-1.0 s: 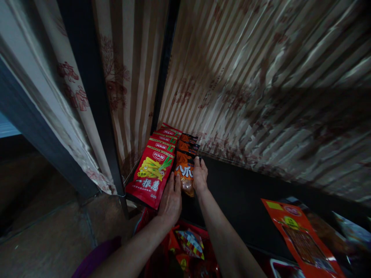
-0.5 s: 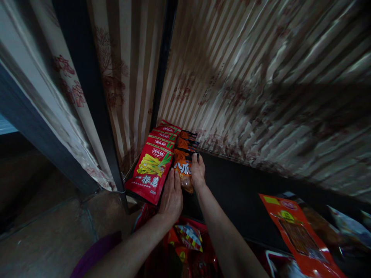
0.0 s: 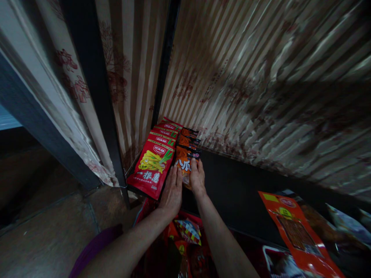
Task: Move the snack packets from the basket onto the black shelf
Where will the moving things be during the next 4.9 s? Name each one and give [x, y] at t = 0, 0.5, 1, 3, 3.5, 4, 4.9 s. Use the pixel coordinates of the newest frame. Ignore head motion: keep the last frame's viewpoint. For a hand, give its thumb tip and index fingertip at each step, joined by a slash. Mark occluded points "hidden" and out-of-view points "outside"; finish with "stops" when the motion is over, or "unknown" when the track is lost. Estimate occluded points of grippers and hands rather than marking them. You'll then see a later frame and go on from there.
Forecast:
left hand: [175, 186]/[181, 168] [174, 187]/[179, 169] [175, 192]/[180, 171] [166, 224]/[167, 208] unknown

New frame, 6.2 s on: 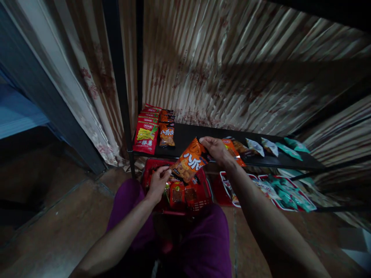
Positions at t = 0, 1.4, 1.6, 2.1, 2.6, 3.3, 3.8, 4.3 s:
orange and black snack packet: [190, 161] [206, 169] [207, 175] [191, 155] [189, 160] [187, 171] [187, 168] [188, 166]
left hand: [172, 169]/[171, 168] [191, 186]/[188, 181] [199, 182]/[195, 175] [194, 161]/[185, 157] [192, 163]/[184, 161] [186, 148]/[183, 147] [182, 143]/[181, 149] [185, 141]/[183, 147]
right hand: [197, 139]/[199, 145] [201, 145]/[205, 147] [198, 148]/[202, 150] [223, 160]/[221, 160] [200, 178]/[202, 175] [200, 189]/[202, 184] [201, 189]/[204, 184] [203, 185]/[205, 183]

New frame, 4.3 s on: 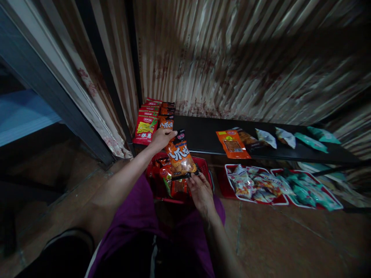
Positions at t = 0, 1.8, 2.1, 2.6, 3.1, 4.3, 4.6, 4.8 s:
orange and black snack packet: [180, 156] [183, 157] [178, 164] [189, 167] [186, 170] [190, 153] [186, 152] [189, 156]
right hand: [192, 174]/[196, 173] [185, 181]/[182, 171] [194, 167]/[195, 159] [206, 145]/[205, 144] [199, 151]/[197, 149] [194, 170]/[194, 169] [197, 166]/[192, 164] [199, 155]/[196, 154]

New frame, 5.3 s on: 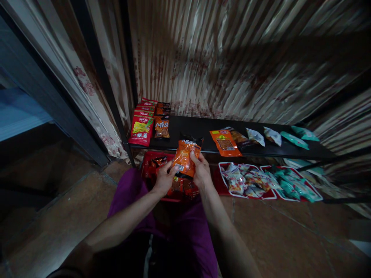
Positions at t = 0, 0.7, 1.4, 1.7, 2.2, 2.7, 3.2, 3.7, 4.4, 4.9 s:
orange and black snack packet: [187, 156] [187, 155] [184, 151] [185, 152] [185, 153] [180, 151] [175, 153] [184, 137] [182, 115] [178, 114]
left hand: [178, 167]/[180, 165] [183, 170]/[184, 158] [184, 175]/[190, 163] [187, 183]/[193, 173] [181, 160]/[181, 160] [172, 162]/[171, 159] [169, 168]/[167, 158] [176, 149]/[174, 140] [180, 125]/[176, 118] [180, 126]/[177, 121]

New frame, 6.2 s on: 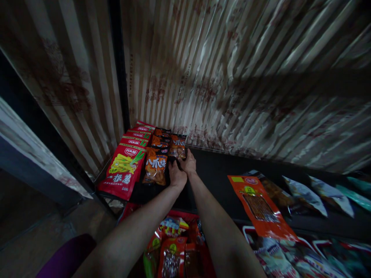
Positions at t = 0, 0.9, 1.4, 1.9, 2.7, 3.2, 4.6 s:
orange and black snack packet: hidden [143, 224] [145, 223] [155, 250] outside outside outside
left hand: [182, 169]/[177, 159] [142, 254]/[149, 246] [143, 223]/[148, 218] [142, 228]/[145, 228] outside outside outside
right hand: [179, 157]/[186, 148] outside [154, 263]/[153, 269] [181, 248]/[172, 241] outside outside outside/[184, 277]

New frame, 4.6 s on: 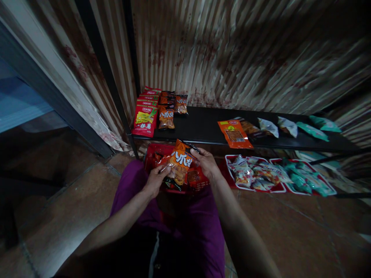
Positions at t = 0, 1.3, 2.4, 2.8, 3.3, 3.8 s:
orange and black snack packet: [180, 163] [172, 153] [179, 152] [175, 155] [179, 166] [179, 171]
left hand: [172, 167]/[172, 167] [169, 157]/[168, 158] [173, 157]/[168, 149] [178, 158]/[176, 150] [178, 176]/[178, 162] [175, 176]/[177, 166]
right hand: [190, 150]/[191, 152] [179, 169]/[183, 165] [182, 170]/[180, 169] [178, 177]/[173, 166] [184, 146]/[182, 143] [185, 144]/[183, 145]

